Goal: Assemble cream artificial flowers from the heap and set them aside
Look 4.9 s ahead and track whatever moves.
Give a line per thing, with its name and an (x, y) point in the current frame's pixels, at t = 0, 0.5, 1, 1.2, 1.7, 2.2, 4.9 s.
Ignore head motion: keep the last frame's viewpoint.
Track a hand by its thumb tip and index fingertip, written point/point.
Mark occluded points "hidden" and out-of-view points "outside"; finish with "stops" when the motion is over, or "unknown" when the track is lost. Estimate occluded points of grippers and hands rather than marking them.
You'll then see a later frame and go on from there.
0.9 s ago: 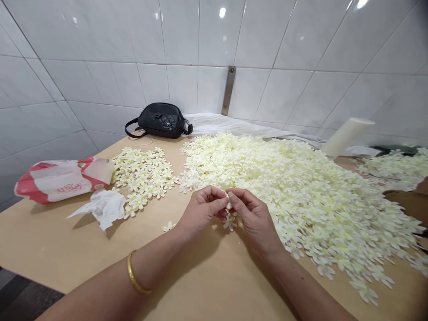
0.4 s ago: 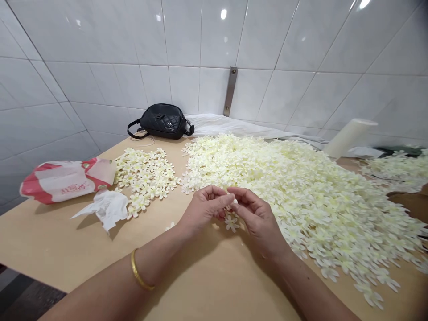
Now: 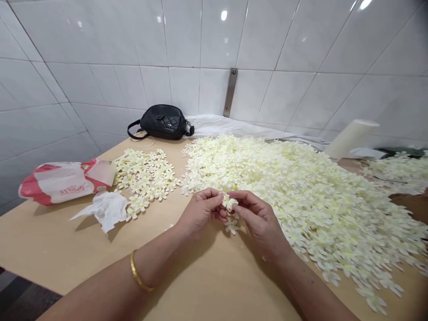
left hand: (228, 195)/(225, 200) (231, 199)/(227, 203) (232, 197)/(231, 204) (238, 205)/(231, 207) (235, 206)/(228, 196) (233, 198)/(231, 216) unknown
right hand: (234, 204)/(230, 197) (230, 208)/(230, 201) (233, 206)/(230, 201) (233, 207)/(230, 200) (229, 204)/(230, 208) (239, 194)/(233, 214) unknown

